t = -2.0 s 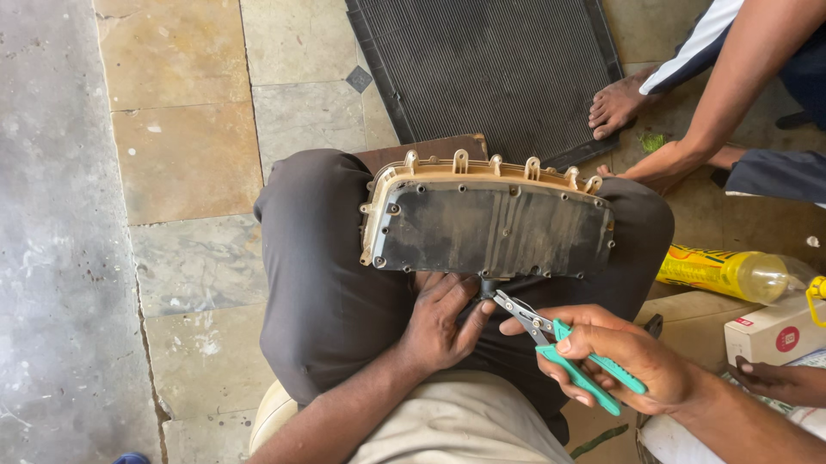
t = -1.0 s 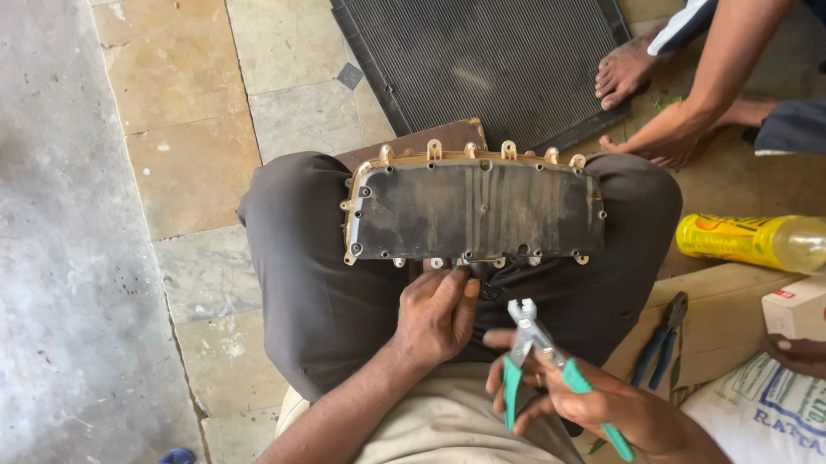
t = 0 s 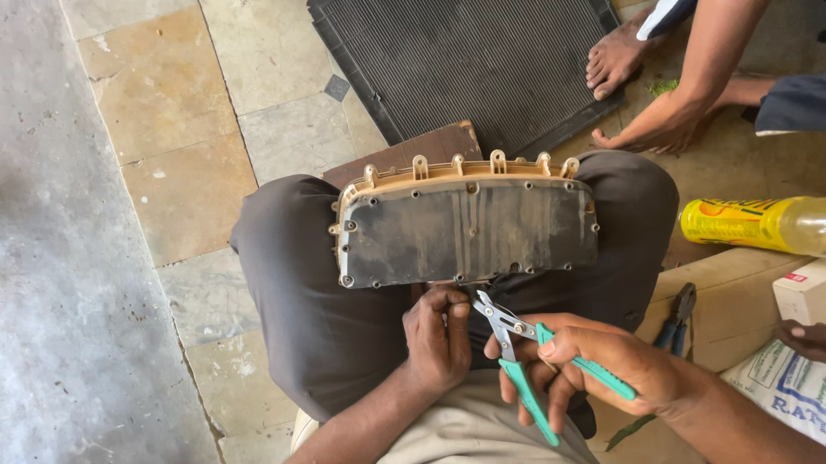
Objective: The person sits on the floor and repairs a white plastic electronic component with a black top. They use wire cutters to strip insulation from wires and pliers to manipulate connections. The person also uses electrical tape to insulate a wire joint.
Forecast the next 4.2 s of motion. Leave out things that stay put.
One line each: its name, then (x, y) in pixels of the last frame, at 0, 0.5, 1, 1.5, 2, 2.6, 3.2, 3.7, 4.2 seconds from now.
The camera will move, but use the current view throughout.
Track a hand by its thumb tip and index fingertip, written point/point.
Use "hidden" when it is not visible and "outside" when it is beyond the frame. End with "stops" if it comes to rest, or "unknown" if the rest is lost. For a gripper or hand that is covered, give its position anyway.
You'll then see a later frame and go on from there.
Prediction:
teal-handled wire cutters: (527, 351) (540, 343) (526, 365) (522, 354) (521, 357) (525, 352) (533, 362) (531, 319) (526, 314)
left hand: (463, 299)/(460, 297) (453, 301)/(459, 297) (447, 292)/(458, 294) (451, 306)/(450, 303) (448, 304)/(453, 301) (447, 310)/(452, 308) (448, 310)/(451, 308) (502, 315)/(455, 285) (487, 282)/(471, 289)
right hand: (552, 346)/(493, 353) (559, 347)/(513, 339) (553, 377)/(493, 364) (545, 349)/(489, 351) (543, 362)/(491, 346) (542, 346)/(491, 351) (547, 376)/(508, 349) (499, 314)/(517, 290) (491, 315)/(502, 285)

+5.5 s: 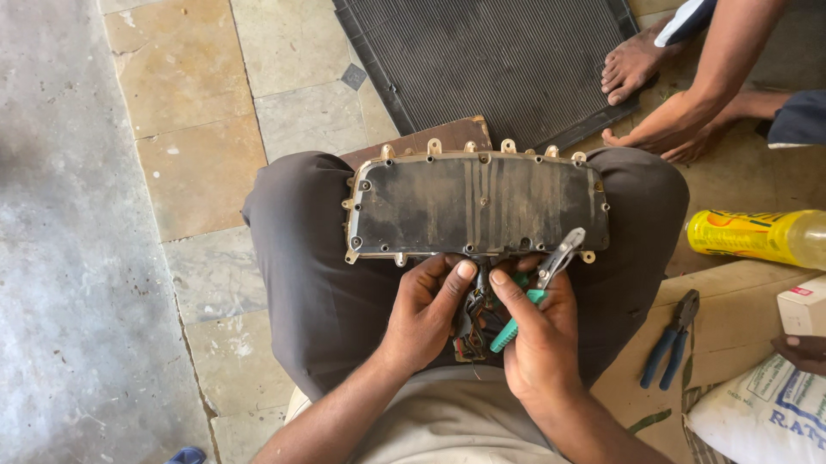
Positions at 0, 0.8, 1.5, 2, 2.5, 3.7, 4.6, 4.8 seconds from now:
teal-handled wire cutters: (536, 291) (532, 286) (550, 275) (606, 352) (526, 348) (538, 352) (545, 266) (548, 264)
left hand: (466, 267)/(482, 275) (474, 278)/(477, 260) (469, 278)/(467, 275) (468, 279)/(466, 280) (479, 293)/(468, 287) (489, 296)/(470, 261) (467, 270)/(469, 276) (464, 268)/(471, 271)
right hand: (501, 283)/(521, 272) (498, 271)/(518, 268) (513, 283)/(524, 265) (610, 420)/(560, 303) (530, 375)/(496, 326) (534, 379)/(510, 328) (505, 270)/(529, 243) (506, 266)/(539, 242)

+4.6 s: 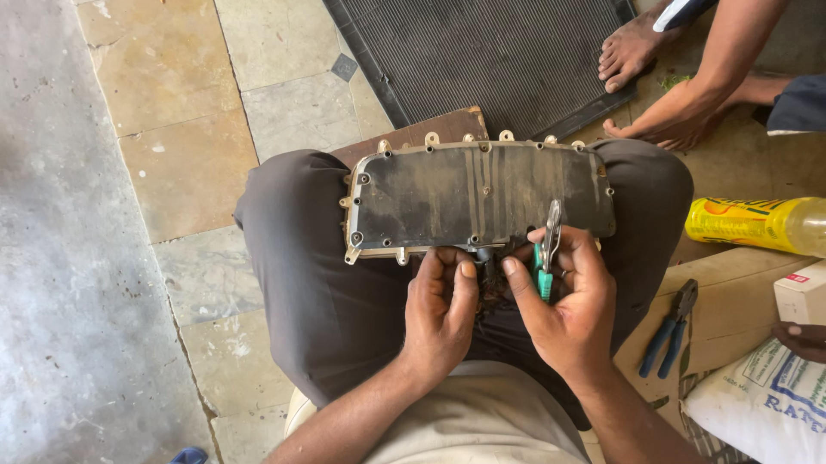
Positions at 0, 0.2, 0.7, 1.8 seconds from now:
teal-handled wire cutters: (547, 260) (550, 258) (559, 245) (650, 317)
right hand: (507, 265)/(530, 237) (508, 261)/(541, 236) (509, 265)/(577, 222) (676, 336)/(614, 258)

